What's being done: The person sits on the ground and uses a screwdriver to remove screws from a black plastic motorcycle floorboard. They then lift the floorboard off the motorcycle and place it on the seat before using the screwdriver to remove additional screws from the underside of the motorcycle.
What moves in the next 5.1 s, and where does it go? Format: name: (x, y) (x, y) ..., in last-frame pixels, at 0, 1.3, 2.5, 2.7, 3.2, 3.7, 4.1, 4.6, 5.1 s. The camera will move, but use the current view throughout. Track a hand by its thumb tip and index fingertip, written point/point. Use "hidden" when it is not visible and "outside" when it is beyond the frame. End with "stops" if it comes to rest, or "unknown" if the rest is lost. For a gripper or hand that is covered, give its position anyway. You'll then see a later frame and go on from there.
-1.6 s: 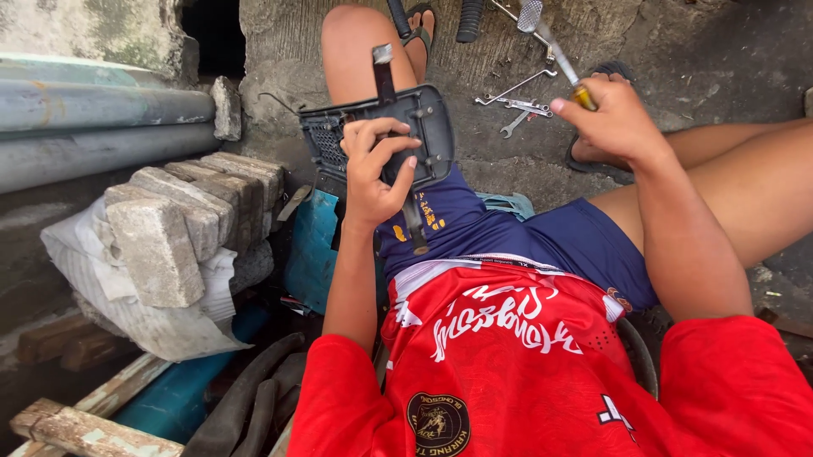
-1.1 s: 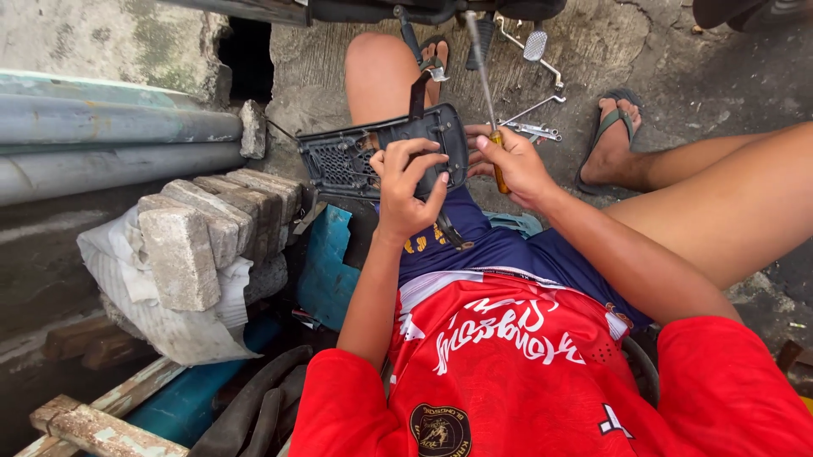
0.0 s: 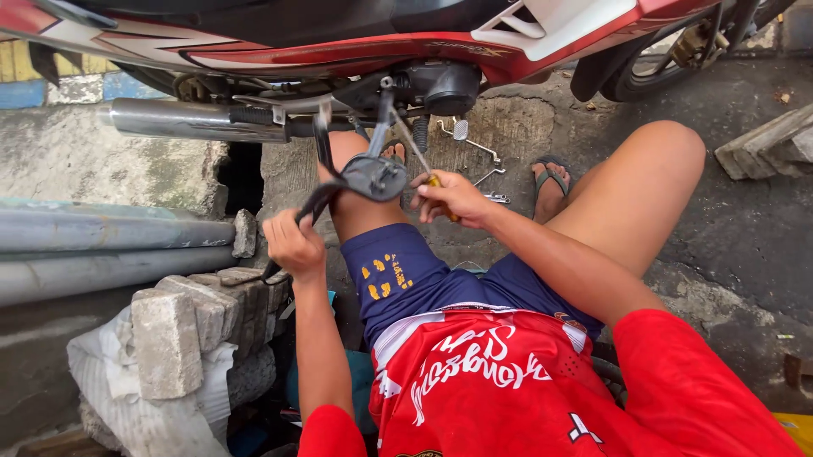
black perforated plastic floorboard rack: (353, 182) (433, 110) (504, 45) (512, 33) outside outside outside outside outside
yellow-handled screwdriver: (423, 165) (577, 147) outside outside outside (692, 81) (704, 74) (695, 54) (702, 53)
left hand: (312, 219)/(299, 211) (379, 97)/(415, 110) (496, 135)/(456, 28) (513, 123)/(487, 8) (508, 22)/outside outside outside outside outside
right hand: (419, 189)/(412, 185) (565, 142)/(545, 139) (547, 5)/outside outside outside (649, 74)/(630, 75) (670, 67)/(651, 65) (659, 54)/(644, 50) (663, 52)/(650, 46)

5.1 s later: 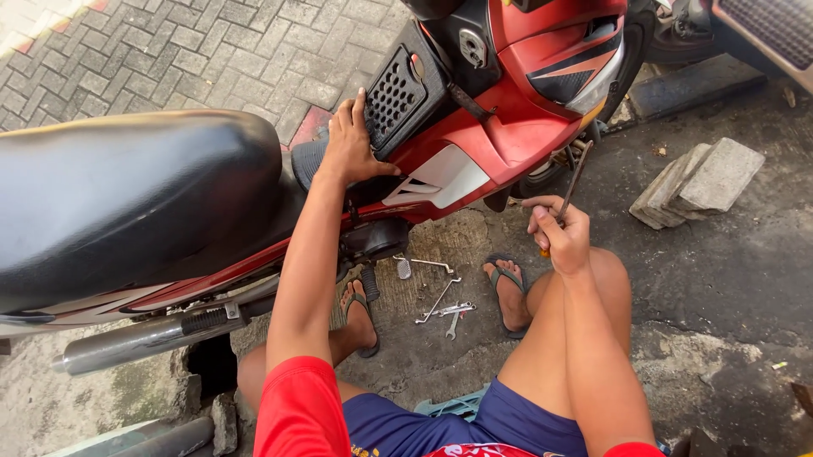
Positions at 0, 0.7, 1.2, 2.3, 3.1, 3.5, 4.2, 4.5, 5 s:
black perforated plastic floorboard rack: (387, 108) (377, 113) (365, 137) (383, 112) (405, 105) (404, 103) (401, 107) (396, 111) (408, 109)
yellow-handled screwdriver: (567, 203) (547, 196) hidden (486, 265) (504, 120) (470, 115) (476, 109) stops
left hand: (397, 175)/(362, 89) (353, 190)/(332, 159) (336, 305)/(336, 294) (349, 232)/(337, 204) (401, 163)/(368, 66) (396, 154)/(366, 66) (370, 181)/(342, 97) (373, 182)/(340, 96) (338, 96)/(333, 118)
right hand: (538, 208)/(527, 203) (521, 203)/(513, 200) (443, 251)/(444, 246) (475, 269)/(464, 269) (487, 124)/(492, 104) (479, 112)/(478, 100) (475, 114)/(484, 102) (471, 110)/(477, 104) (474, 104)/(476, 98)

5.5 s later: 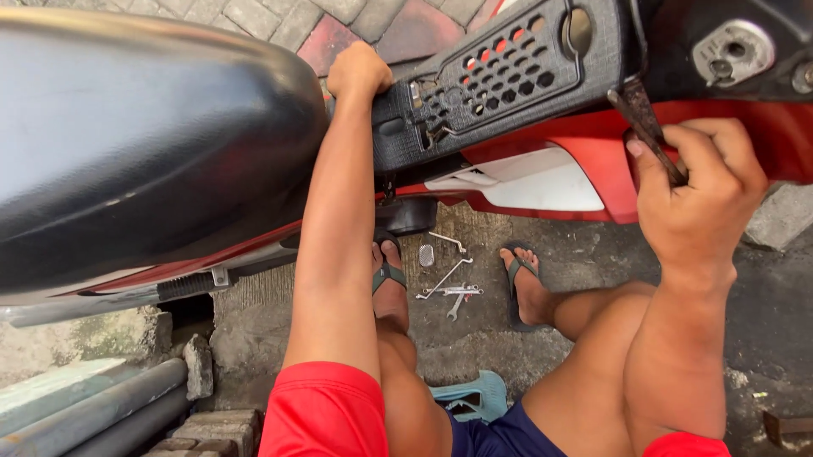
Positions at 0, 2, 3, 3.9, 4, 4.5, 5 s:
black perforated plastic floorboard rack: (489, 83) (455, 103) (416, 88) (464, 120) (465, 117) (465, 118) (474, 89)
yellow-handled screwdriver: (658, 150) (642, 164) (635, 80) (605, 191) (603, 188) (607, 170) (602, 142)
right hand: (636, 136)/(659, 139) (617, 116)/(620, 115) (598, 52)/(601, 44) (602, 179)/(614, 190) (600, 179)/(613, 190) (598, 171)/(616, 171) (606, 151)/(614, 143)

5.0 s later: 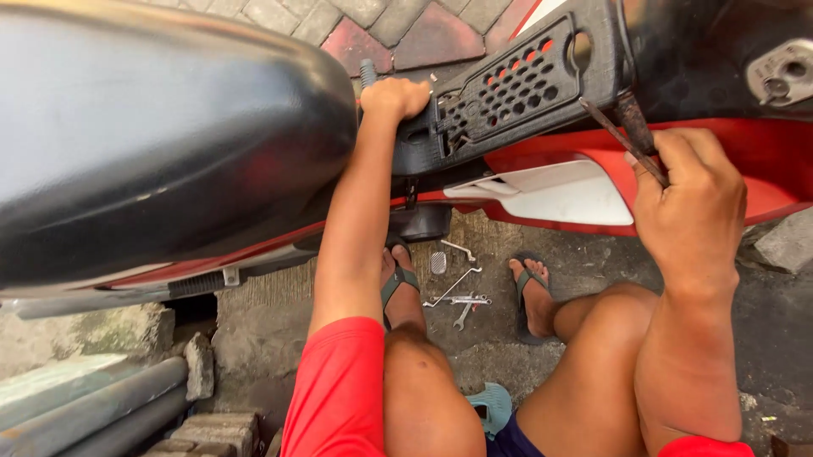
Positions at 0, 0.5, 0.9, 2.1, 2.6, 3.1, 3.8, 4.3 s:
black perforated plastic floorboard rack: (502, 95) (502, 97) (537, 103) (548, 94) (527, 90) (531, 97) (534, 91) (539, 93)
yellow-handled screwdriver: (635, 152) (622, 173) (638, 167) (645, 158) (654, 155) (658, 160) (718, 158) (681, 143)
left hand: (428, 82)/(406, 93) (440, 77)/(427, 86) outside outside outside outside outside outside
right hand: (638, 162)/(648, 154) (639, 160)/(661, 128) (656, 152)/(663, 125) (654, 169)/(674, 141) (645, 166)/(663, 146) (650, 162)/(662, 163) (696, 169)/(687, 144) (657, 160)/(666, 161)

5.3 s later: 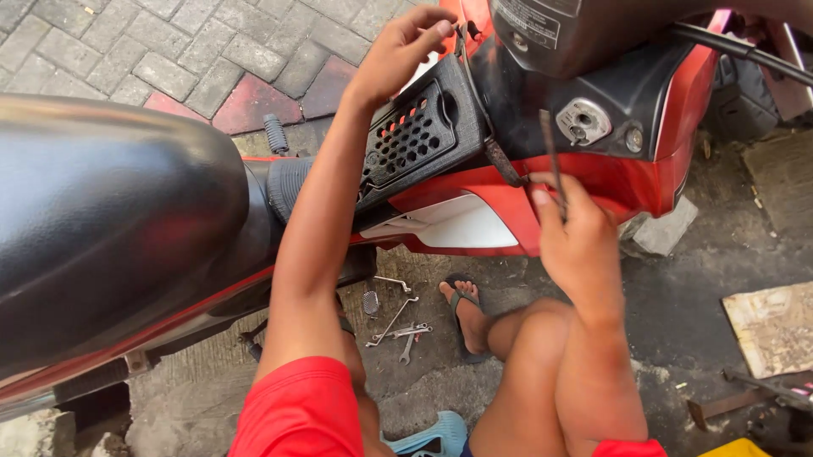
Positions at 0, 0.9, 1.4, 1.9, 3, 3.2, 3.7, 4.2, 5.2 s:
black perforated plastic floorboard rack: (394, 146) (394, 146) (393, 154) (394, 157) (419, 132) (431, 129) (405, 128) (337, 201) (337, 201)
yellow-handled screwdriver: (555, 178) (594, 218) (586, 213) (580, 213) (563, 214) (559, 222) (598, 233) (317, 410) (262, 299)
left hand: (444, 28)/(456, 24) (533, 158)/(499, 115) (522, 177)/(516, 175) (523, 175)/(515, 177) (461, 172)/(421, 64) (457, 167)/(431, 60) (435, 186)/(401, 100) (337, 439)/(361, 370) (271, 283)/(300, 293)
right hand: (542, 197)/(537, 184) (592, 204)/(594, 217) (582, 197)/(593, 216) (579, 199)/(591, 214) (556, 233)/(561, 228) (554, 239)/(543, 235) (587, 253)/(572, 246) (332, 429)/(352, 432) (385, 336)/(386, 335)

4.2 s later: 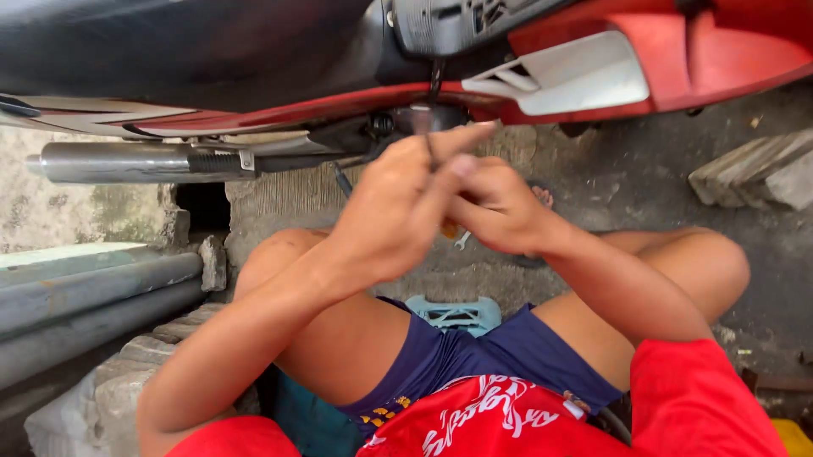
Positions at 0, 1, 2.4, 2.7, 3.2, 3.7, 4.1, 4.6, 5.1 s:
yellow-handled screwdriver: (433, 163) (382, 99) (379, 89) (383, 86) (372, 107) (312, 213) (334, 236) (338, 173) (415, 161)
left hand: (463, 157)/(486, 128) (394, 83)/(414, 105) (393, 77)/(413, 103) (396, 79)/(410, 101) (387, 86)/(396, 116) (283, 150)/(320, 151) (288, 177)/(337, 173) (327, 122)/(360, 143) (409, 133)/(420, 127)
right hand: (436, 195)/(447, 212) (451, 225)/(452, 226) (444, 188)/(443, 182) (457, 201)/(457, 195) (478, 199)/(482, 197) (499, 226)/(494, 225) (518, 165)/(513, 181) (448, 115)/(445, 123) (439, 121)/(438, 118)

